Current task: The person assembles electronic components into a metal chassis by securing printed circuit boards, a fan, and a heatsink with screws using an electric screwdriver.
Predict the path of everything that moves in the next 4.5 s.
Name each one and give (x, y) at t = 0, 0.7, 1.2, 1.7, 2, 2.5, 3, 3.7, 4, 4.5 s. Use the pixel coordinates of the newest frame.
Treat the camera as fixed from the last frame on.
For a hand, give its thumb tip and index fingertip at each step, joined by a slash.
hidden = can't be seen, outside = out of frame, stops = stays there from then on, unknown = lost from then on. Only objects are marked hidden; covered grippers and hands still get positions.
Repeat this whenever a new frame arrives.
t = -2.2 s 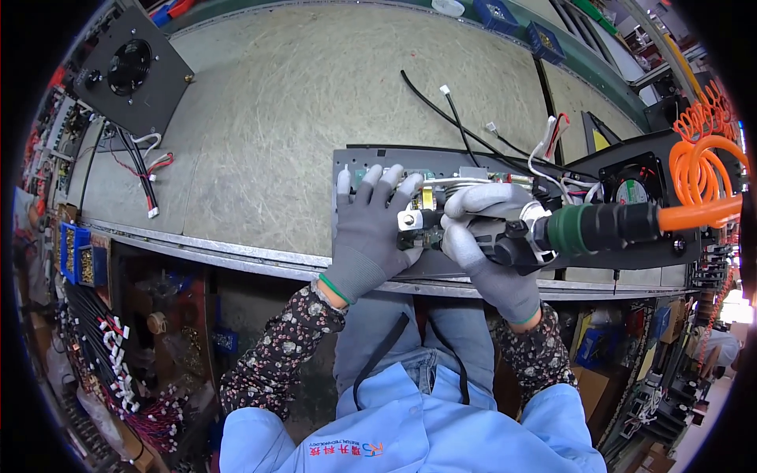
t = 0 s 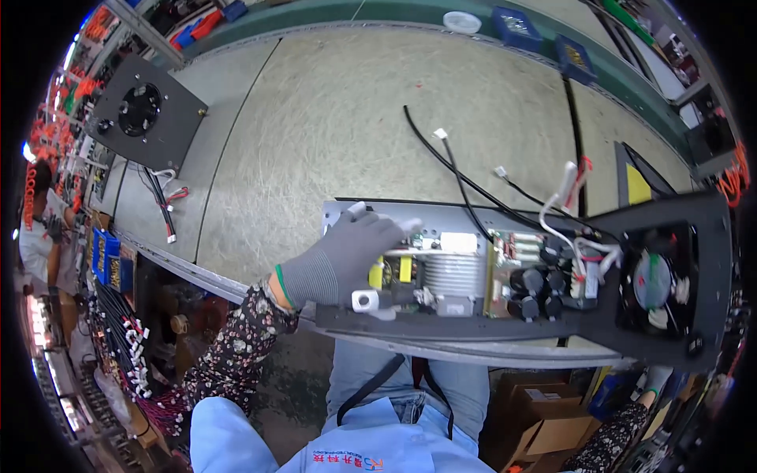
left hand: (394, 310)/(414, 221) (370, 295)/(381, 204) (355, 276)/(375, 196) (370, 283)/(370, 199) (372, 281)/(370, 193) (382, 274)/(374, 188) (378, 273)/(373, 200) (399, 288)/(400, 216) (402, 290)/(400, 216) (397, 290)/(402, 223)
right hand: (655, 346)/(666, 342) (650, 339)/(661, 342) (593, 445)/(592, 448) (655, 425)/(659, 428) (650, 428)/(654, 429) (644, 438)/(650, 437) (634, 452)/(638, 436) (430, 378)/(444, 358) (430, 380)/(446, 368) (446, 362)/(467, 339)

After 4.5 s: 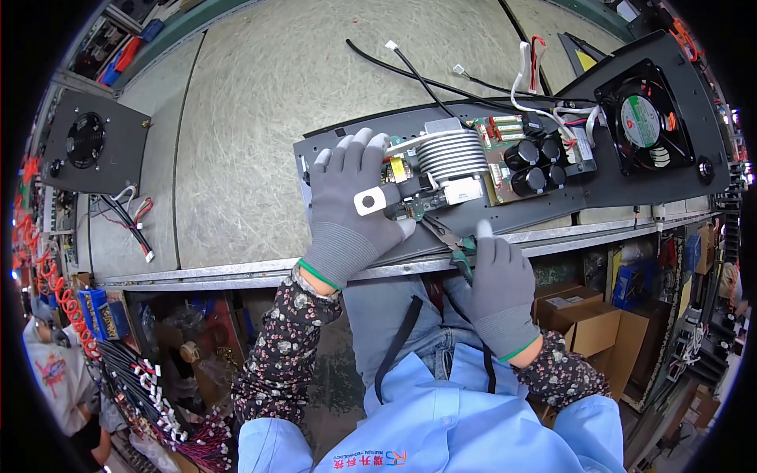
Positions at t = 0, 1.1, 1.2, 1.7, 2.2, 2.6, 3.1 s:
green-handled needle-nose pliers: (457, 246) (466, 243) (467, 244) (478, 244) (468, 229) (557, 290) (582, 332)
left hand: (399, 211)/(385, 137) (403, 221)/(385, 147) (403, 223)/(387, 151) (408, 220)/(385, 150) (402, 215)/(388, 148) (364, 208)/(352, 140) (338, 205)/(312, 143)
right hand: (472, 272)/(485, 240) (499, 261)/(500, 224) (501, 268)/(503, 229) (510, 265)/(512, 228) (500, 257)/(503, 218) (548, 321)/(554, 291) (573, 325)/(571, 331)

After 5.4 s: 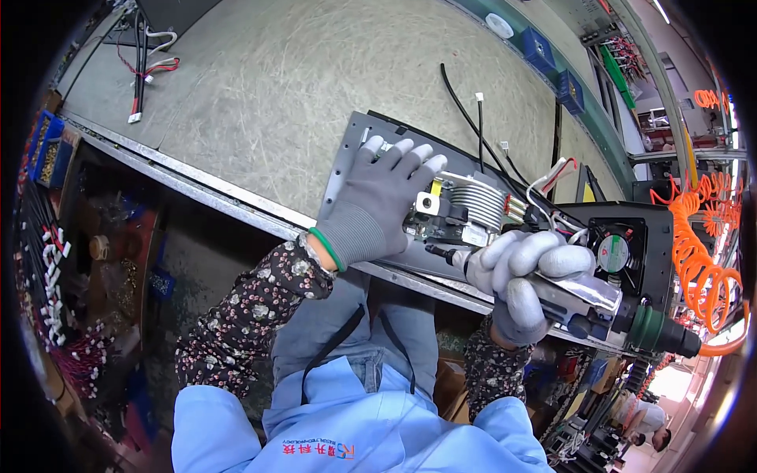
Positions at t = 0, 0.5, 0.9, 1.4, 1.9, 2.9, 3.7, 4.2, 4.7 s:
silver pneumatic screwdriver with green collar: (568, 296) (538, 270) (536, 268) (563, 305) (555, 337) (581, 202) (549, 234) (544, 201) (527, 213)
left hand: (405, 218)/(437, 158) (406, 224)/(438, 163) (404, 226)/(438, 163) (407, 229)/(438, 163) (411, 229)/(431, 161) (431, 238)/(440, 166) (519, 39)/(517, 25) (528, 50)/(530, 50) (540, 41)/(539, 42)
right hand: (506, 284)/(551, 256) (469, 251)/(499, 234) (468, 249)/(498, 228) (502, 287)/(537, 268) (516, 319)/(536, 308) (525, 178)/(536, 163) (560, 237)/(584, 248) (580, 217)/(585, 216) (546, 224)/(557, 229)

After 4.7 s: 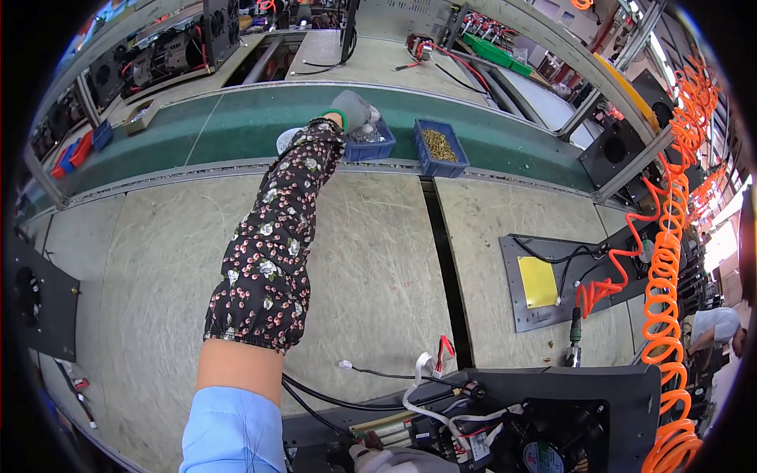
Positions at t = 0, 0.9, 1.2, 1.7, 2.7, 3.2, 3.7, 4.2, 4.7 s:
silver pneumatic screwdriver with green collar: (373, 459) (369, 460) (369, 469) outside hidden hidden outside outside outside
small round white dish of screws: (290, 142) (290, 142) (301, 144) (205, 226) outside outside outside stops
left hand: (373, 113)/(374, 114) (301, 134)/(297, 122) (311, 158)/(294, 130) (233, 243)/(213, 171) outside outside outside stops

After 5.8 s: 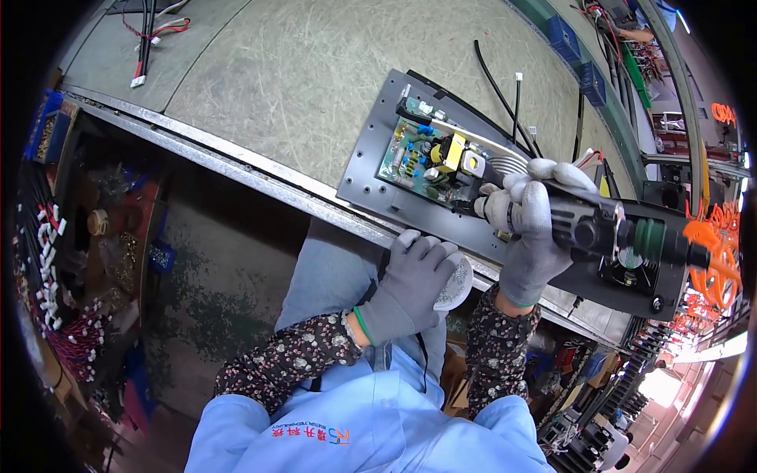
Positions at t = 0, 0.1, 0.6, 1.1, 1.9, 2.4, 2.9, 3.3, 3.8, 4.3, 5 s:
silver pneumatic screwdriver with green collar: (580, 225) (577, 237) (603, 293) (558, 327) (547, 331) (604, 102) (535, 61) (505, 37) (645, 308) (557, 332) (546, 340)
left hand: (435, 304)/(456, 259) (434, 303)/(455, 259) (429, 299)/(444, 250) (435, 300)/(441, 245) (437, 300)/(443, 259) (437, 306)/(451, 275) (440, 306)/(453, 273) (437, 306)/(452, 273) (435, 300)/(448, 258) stops
right hand: (528, 188)/(562, 167) (526, 192)/(557, 171) (568, 256)/(603, 228) (516, 299)/(553, 283) (506, 308)/(542, 289) (552, 59)/(560, 33) (474, 37)/(506, 20) (452, 28)/(474, 11) (622, 270)/(653, 247) (512, 306)/(548, 294) (494, 312)/(527, 300)

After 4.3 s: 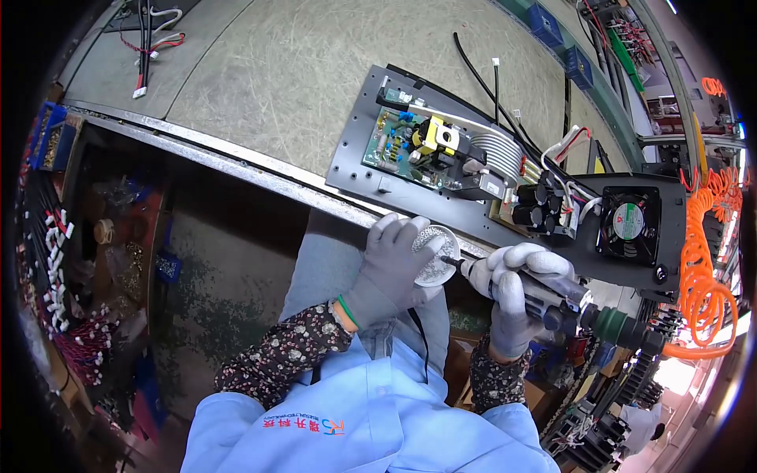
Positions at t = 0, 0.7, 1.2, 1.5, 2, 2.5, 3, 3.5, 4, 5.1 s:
silver pneumatic screwdriver with green collar: (554, 300) (543, 310) (595, 231) (480, 101) (483, 106) (576, 309) (544, 292) (553, 296) (570, 99) (714, 268)
small round white dish of screws: (434, 257) (436, 256) (438, 255) (440, 259) (439, 258) (434, 254) (435, 256) (435, 256) (430, 268) (412, 247)
left hand: (434, 285)/(441, 242) (437, 286)/(442, 242) (434, 287)/(443, 243) (433, 288)/(443, 247) (434, 289)/(443, 245) (435, 285)/(442, 240) (436, 286)/(440, 241) (436, 287)/(441, 241) (430, 295)/(438, 250) (416, 278)/(420, 233)
right hand: (503, 277)/(540, 262) (486, 285)/(519, 269) (534, 203)/(578, 149) (403, 93)/(436, 50) (400, 98)/(431, 63) (536, 277)/(576, 249) (494, 266)/(530, 248) (504, 276)/(542, 256) (521, 74)/(546, 59) (688, 250)/(709, 218)

